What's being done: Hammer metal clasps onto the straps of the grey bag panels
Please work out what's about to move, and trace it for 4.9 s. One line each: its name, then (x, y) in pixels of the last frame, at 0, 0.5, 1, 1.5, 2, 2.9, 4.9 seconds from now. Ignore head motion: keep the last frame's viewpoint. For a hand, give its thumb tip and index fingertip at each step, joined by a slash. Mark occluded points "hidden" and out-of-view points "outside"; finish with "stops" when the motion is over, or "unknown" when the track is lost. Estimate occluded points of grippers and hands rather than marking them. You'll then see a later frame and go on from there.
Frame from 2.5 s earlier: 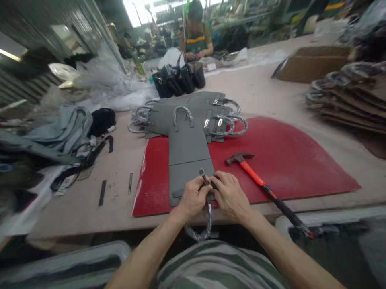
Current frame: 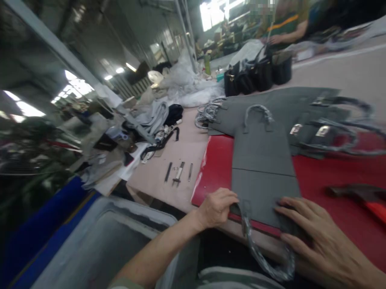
grey bag panel with wrapped handles: (263, 169) (240, 161) (240, 161) (240, 161) (240, 161) (241, 162) hidden
flat black punch: (168, 172) (152, 164) (157, 170) (211, 172) (236, 175) (235, 176) (237, 195)
left hand: (214, 197)/(225, 198) (158, 167)/(158, 167) (160, 171)/(156, 171) (212, 181)/(210, 177) (231, 192)/(235, 189) (231, 189)/(233, 187) (233, 204)/(232, 202)

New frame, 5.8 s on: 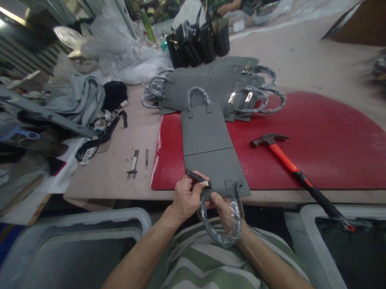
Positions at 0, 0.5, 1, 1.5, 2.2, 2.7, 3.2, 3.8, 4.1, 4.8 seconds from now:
flat black punch: (197, 177) (201, 167) (204, 175) (202, 175) (199, 173) (198, 177) (197, 178) (194, 170) (192, 171) (194, 174)
left hand: (203, 182)/(204, 179) (205, 174)/(208, 173) (207, 180)/(209, 177) (205, 180)/(209, 177) (204, 178)/(207, 177) (203, 181)/(206, 179) (201, 181)/(204, 180) (199, 175)/(200, 174) stops
right hand: (211, 192)/(207, 198) (208, 189)/(204, 193) (234, 214)/(234, 223) (266, 189)/(264, 193) (219, 192)/(215, 194) (214, 190)/(219, 198) (213, 191)/(217, 202) (210, 193)/(213, 205) stops

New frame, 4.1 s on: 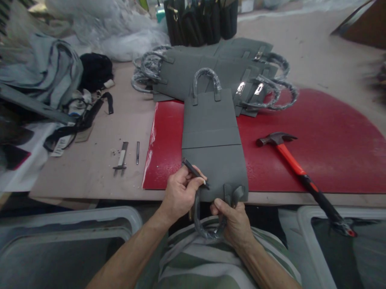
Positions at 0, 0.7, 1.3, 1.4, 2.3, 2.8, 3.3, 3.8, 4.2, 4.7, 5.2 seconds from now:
grey bag panel with wrapped handles: (212, 144) (212, 144) (211, 142) (212, 137) stops
claw hammer with orange and black handle: (300, 173) (300, 173) (300, 173) (300, 173) (300, 173) (299, 176) outside (385, 205) (273, 179) (244, 171) (244, 171)
flat black punch: (195, 172) (197, 176) (203, 167) (204, 159) (210, 164) (214, 165) (215, 163) (216, 165) (214, 167) (213, 175) (197, 164)
left hand: (202, 178)/(203, 176) (204, 180)/(204, 178) (208, 173)/(211, 172) (210, 166)/(212, 164) (213, 170)/(216, 167) (216, 172)/(219, 169) (215, 172)/(219, 171) (215, 172)/(219, 170) (215, 172)/(218, 171) (215, 175)/(219, 173) (203, 169)/(205, 166)
right hand: (215, 198)/(218, 206) (214, 197)/(217, 209) (214, 191)/(215, 198) (214, 185)/(214, 192) (284, 192)/(278, 191) (294, 173)/(299, 174) (364, 172)/(331, 183) (360, 186)/(332, 198) (249, 166)/(260, 172) (228, 168)/(234, 164) (228, 168)/(234, 164)

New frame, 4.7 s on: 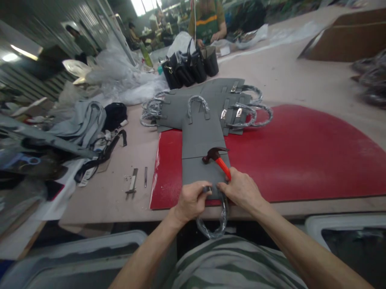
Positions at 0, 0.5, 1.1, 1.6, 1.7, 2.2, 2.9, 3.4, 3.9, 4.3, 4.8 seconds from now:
claw hammer with orange and black handle: (236, 185) (236, 184) (237, 185) (236, 185) (236, 185) (237, 186) (245, 186) (260, 183) (271, 183) (276, 183) (269, 180)
flat black punch: (206, 189) (192, 182) (193, 183) (194, 182) (194, 182) (196, 181) (201, 183) (202, 184) (202, 182) (201, 183) (198, 180)
left hand: (207, 189)/(211, 188) (197, 185)/(199, 183) (198, 185)/(201, 183) (198, 184)/(200, 183) (198, 185)/(201, 183) (201, 185)/(204, 183) (203, 187)/(205, 184) (203, 188)/(206, 187) (203, 188)/(205, 187) (203, 187)/(205, 186) (200, 185)/(204, 183)
right hand: (222, 183)/(227, 178) (222, 183)/(227, 178) (221, 183)/(227, 179) (221, 182)/(227, 178) (221, 182)/(227, 178) (221, 182)/(227, 178) (232, 171)/(237, 182) (245, 185)/(256, 197) unknown

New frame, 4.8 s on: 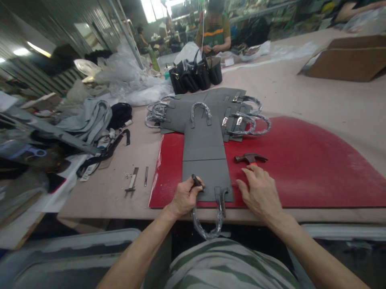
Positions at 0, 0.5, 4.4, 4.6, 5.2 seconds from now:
claw hammer with orange and black handle: (264, 185) (278, 185) stops
flat black punch: (197, 181) (185, 176) hidden hidden (148, 187)
left hand: (199, 187)/(203, 185) (190, 179)/(192, 178) unknown
right hand: (241, 178)/(244, 171) (232, 180)/(234, 172) unknown

